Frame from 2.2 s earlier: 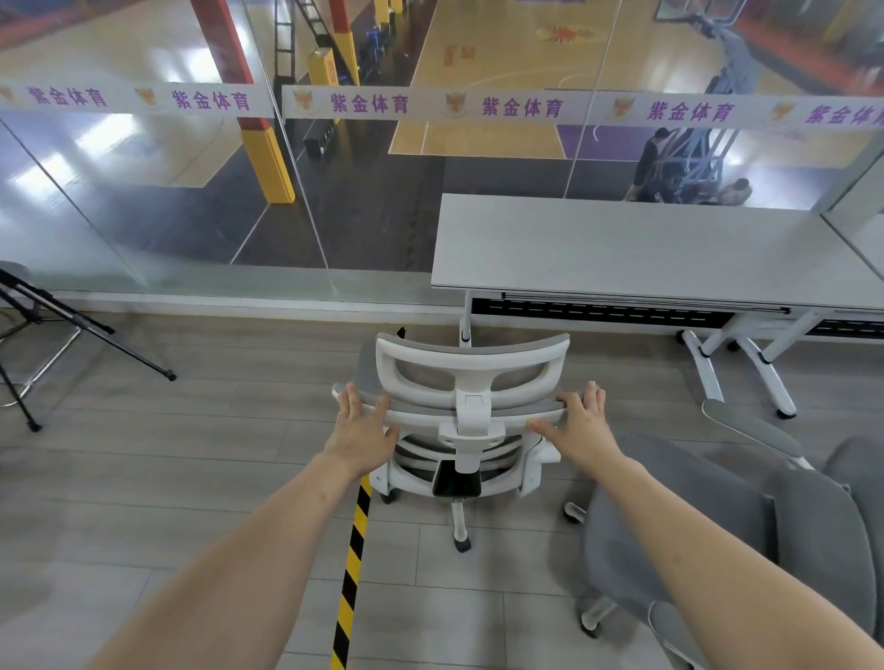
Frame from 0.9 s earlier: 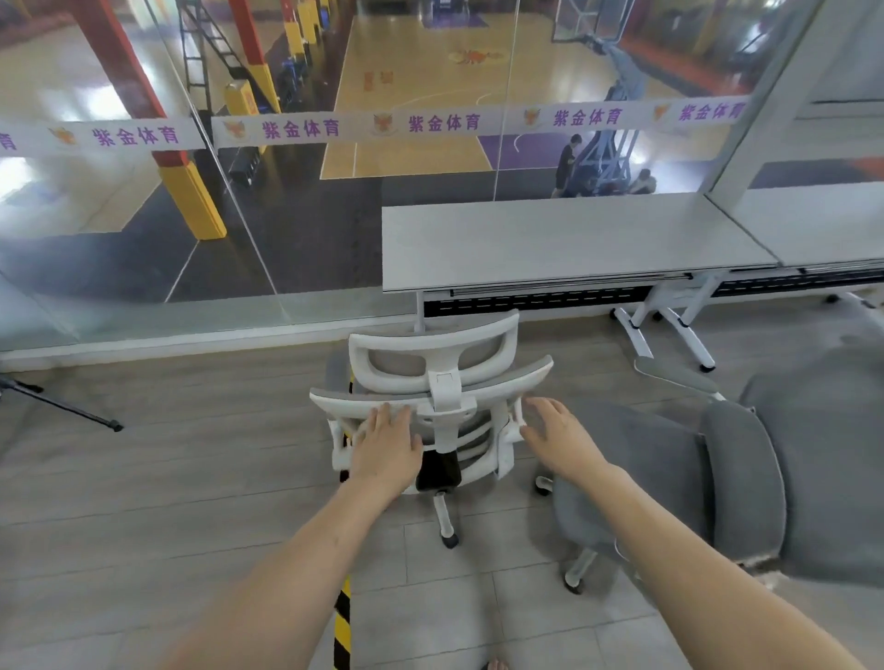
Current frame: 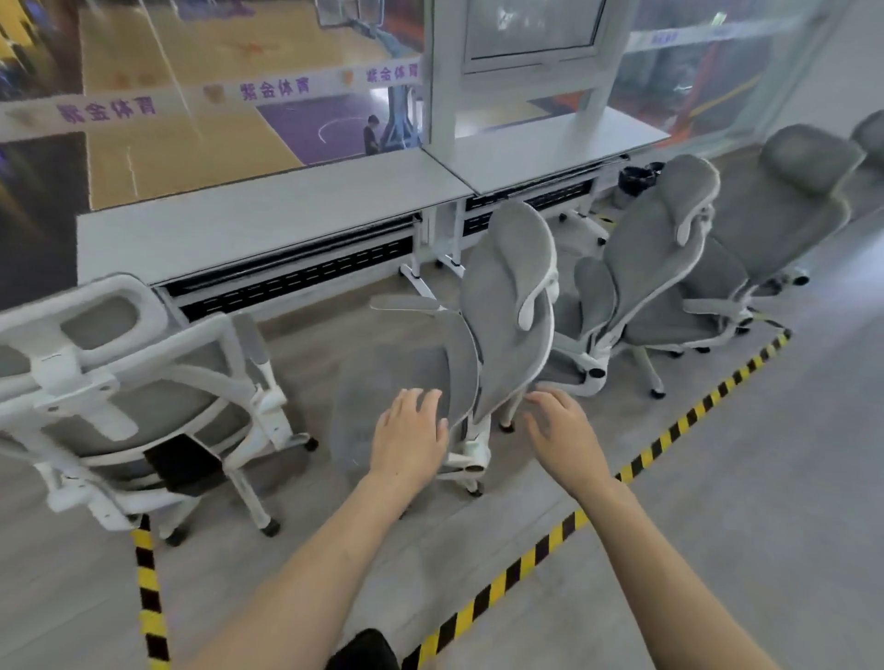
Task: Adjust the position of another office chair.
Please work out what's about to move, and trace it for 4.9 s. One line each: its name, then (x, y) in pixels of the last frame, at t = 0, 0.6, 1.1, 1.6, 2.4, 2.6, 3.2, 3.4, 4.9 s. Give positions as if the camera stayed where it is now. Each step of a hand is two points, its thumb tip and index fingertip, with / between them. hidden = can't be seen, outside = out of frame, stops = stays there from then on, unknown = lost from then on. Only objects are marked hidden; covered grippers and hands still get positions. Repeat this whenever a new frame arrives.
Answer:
white-framed grey office chair: (470, 359) (458, 371) (448, 380) (448, 389) (443, 402) (444, 404) (439, 405) (435, 404) (389, 337)
left hand: (441, 419)/(434, 392) (545, 301)/(530, 290) (540, 278)/(532, 278) (520, 303)/(519, 295) (439, 352)/(416, 322) (442, 355)/(405, 332) (447, 374)/(404, 379) (438, 367)/(399, 371) (364, 278)/(330, 281)
right hand: (529, 416)/(527, 397) (596, 298)/(590, 286) (553, 234)/(533, 230) (553, 251)/(538, 250) (513, 305)/(502, 295) (513, 307)/(502, 279) (520, 329)/(520, 314) (514, 326)/(514, 311) (432, 248)/(442, 244)

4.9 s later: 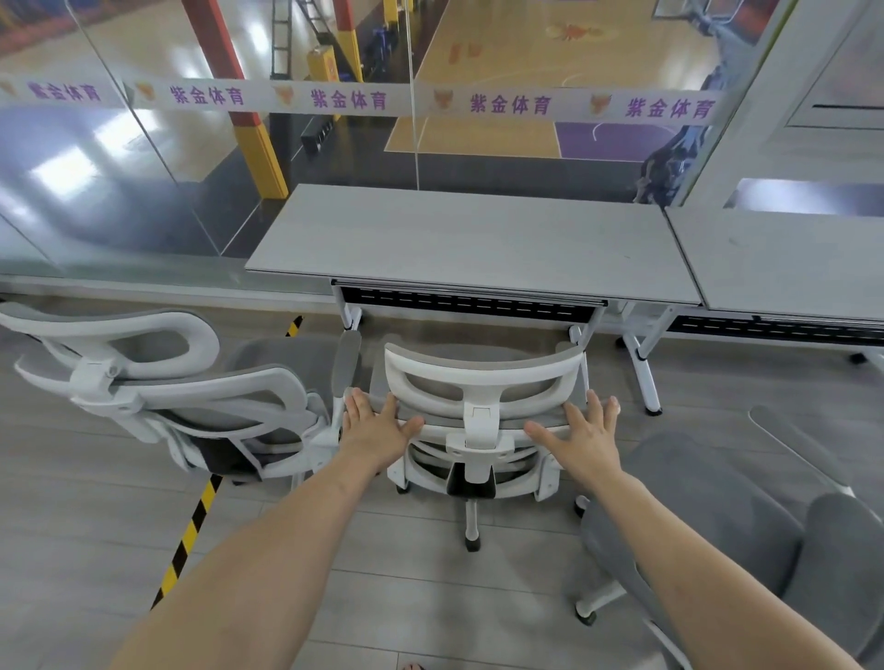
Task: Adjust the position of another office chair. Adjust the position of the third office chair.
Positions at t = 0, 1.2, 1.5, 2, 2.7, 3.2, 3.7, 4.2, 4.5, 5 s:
white-framed grey office chair: (780, 553) (780, 553) (780, 553) (780, 553) (780, 553) (788, 572) (789, 584) (815, 608) (824, 622) (818, 640)
left hand: (418, 415)/(387, 389) (414, 414)/(384, 388) (418, 418)/(383, 392) (507, 500)/(491, 460) outside outside outside outside outside outside
right hand: (529, 422)/(565, 406) (525, 420)/(560, 401) (534, 421)/(563, 401) (629, 534)/(635, 505) outside outside outside outside outside outside

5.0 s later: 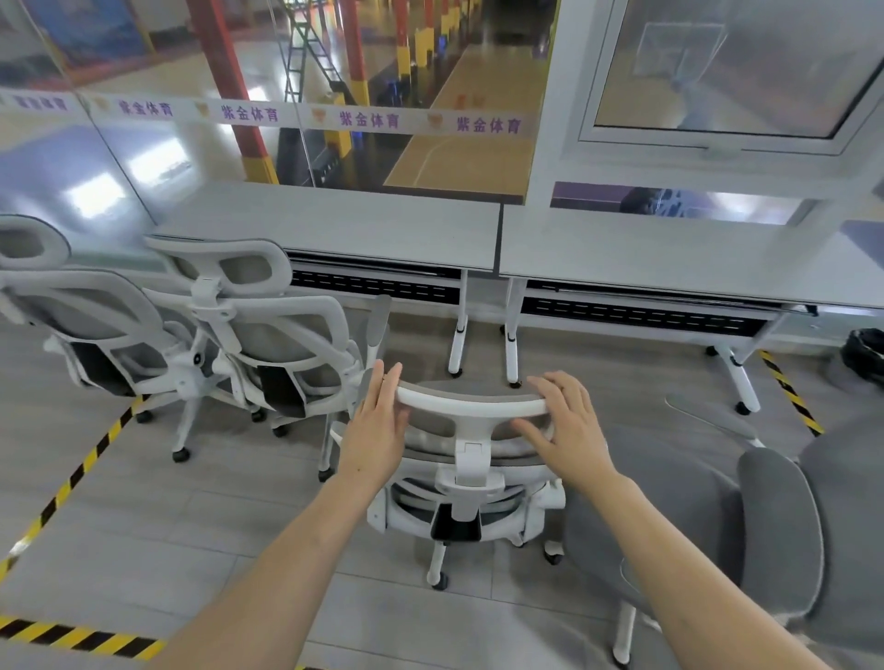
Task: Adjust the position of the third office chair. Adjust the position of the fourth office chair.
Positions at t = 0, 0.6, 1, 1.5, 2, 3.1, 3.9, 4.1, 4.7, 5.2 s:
white-framed grey office chair: (463, 477) (473, 476) (475, 458) (491, 411) (492, 377) (492, 370) (479, 368) stops
white-framed grey office chair: (767, 532) (767, 532) (767, 532) (767, 532) (767, 532) (767, 532) (767, 532) (767, 532) (767, 532) (870, 561)
left hand: (404, 404)/(396, 363) (423, 441)/(386, 422) (426, 416)/(394, 397) (454, 362)/(420, 352) (461, 322)/(429, 314) (463, 306)/(431, 298) (534, 356)/(528, 344) (611, 400)/(605, 382) outside outside
right hand: (518, 417)/(533, 379) (538, 444)/(570, 431) (532, 422)/(571, 416) (548, 365)/(576, 364) (546, 320)/(570, 324) (545, 306)/(570, 310) (625, 386)/(626, 377) (707, 452)/(709, 440) outside outside

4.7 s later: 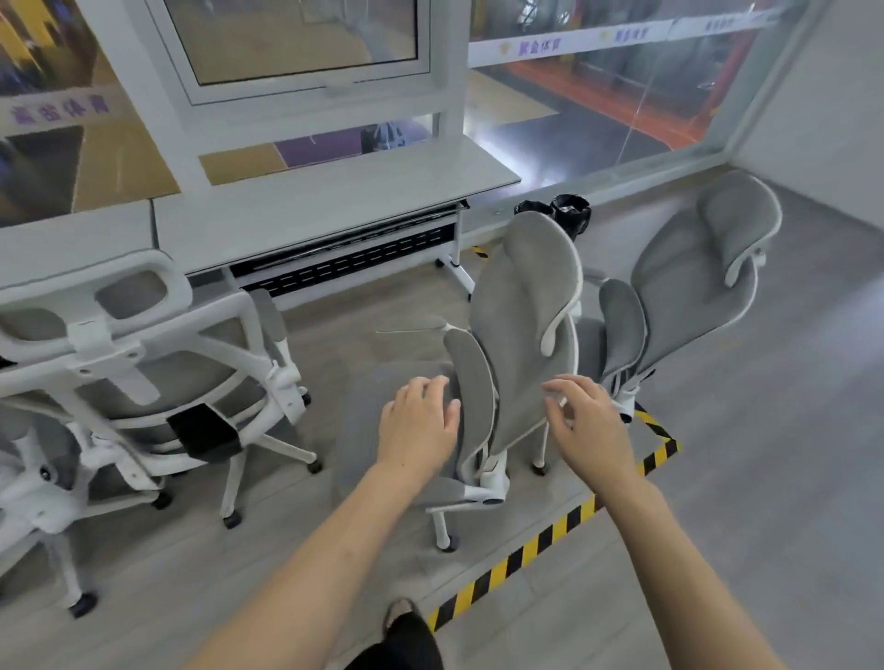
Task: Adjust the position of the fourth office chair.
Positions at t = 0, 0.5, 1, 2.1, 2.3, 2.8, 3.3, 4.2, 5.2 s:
white-framed grey office chair: (483, 380) (489, 384) (493, 389) (488, 420) (484, 430) (474, 431) (476, 424) (446, 355) (409, 313)
left hand: (452, 401)/(442, 380) (560, 305)/(543, 294) (577, 291)/(564, 284) (480, 393)/(501, 354) (454, 409)/(474, 364) (449, 432)/(398, 426) (475, 406)/(407, 402) (442, 311)/(386, 314) (388, 255)/(343, 257)
right hand: (550, 400)/(545, 388) (614, 289)/(604, 279) (580, 262)/(556, 250) (555, 343)/(549, 323) (535, 365)/(539, 342) (546, 355)/(564, 290) (546, 353)/(549, 323) (498, 270)/(505, 257) (443, 226)/(456, 220)

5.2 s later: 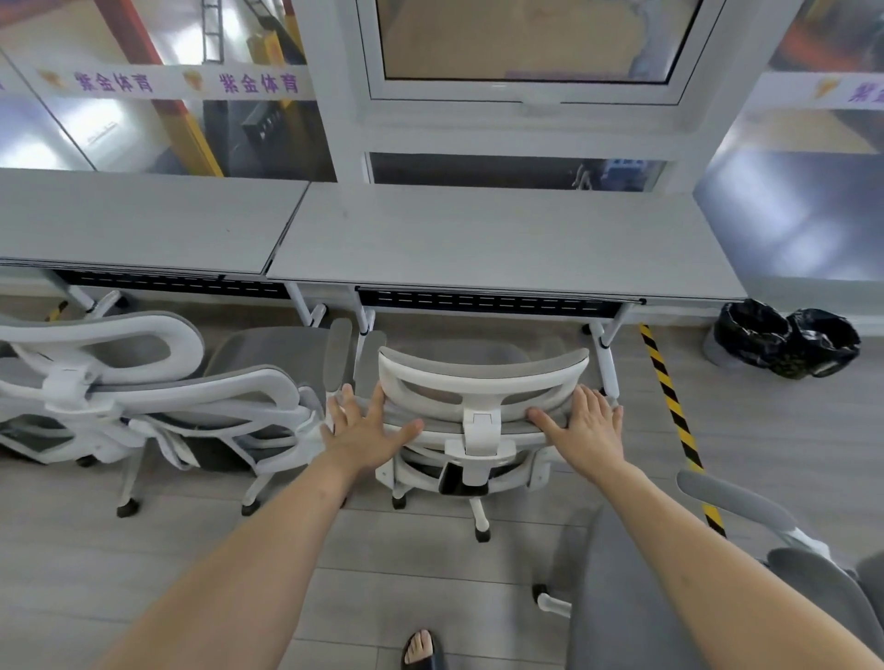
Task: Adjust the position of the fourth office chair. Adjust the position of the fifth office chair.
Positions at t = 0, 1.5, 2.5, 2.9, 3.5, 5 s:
white-framed grey office chair: (472, 439) (471, 437) (457, 427) stops
white-framed grey office chair: (767, 608) (767, 608) (767, 608) (767, 608) (767, 608) outside
left hand: (423, 422)/(379, 384) (418, 413)/(376, 378) (528, 592)/(511, 546) outside outside outside
right hand: (533, 407)/(571, 387) (527, 402)/(567, 386) (652, 604)/(646, 572) outside outside outside

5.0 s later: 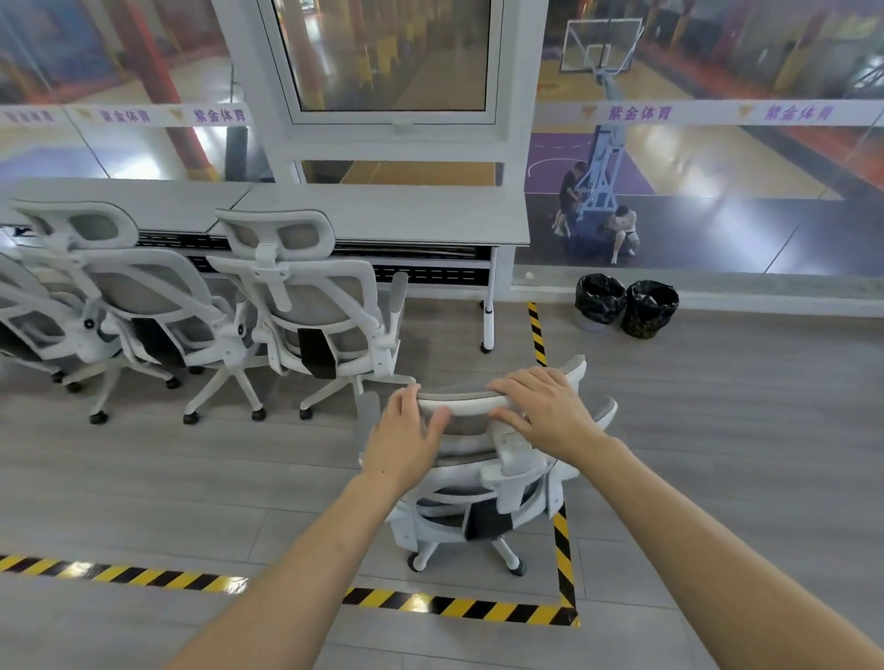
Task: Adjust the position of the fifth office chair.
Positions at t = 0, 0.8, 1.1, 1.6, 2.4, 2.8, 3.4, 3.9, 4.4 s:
white-framed grey office chair: (477, 477) (461, 464) (459, 446) (483, 375) (498, 305) (485, 283) (491, 271) stops
left hand: (443, 406)/(416, 385) (415, 441)/(377, 414) (422, 419)/(387, 393) (448, 356)/(414, 338) (467, 288)/(437, 278) (459, 266)/(431, 260) (465, 256)/(437, 251) stops
right hand: (493, 407)/(493, 388) (519, 429)/(557, 411) (521, 412)/(555, 403) (532, 345)/(560, 341) (536, 278)/(559, 282) (525, 259)/(547, 263) (528, 247)/(550, 251) stops

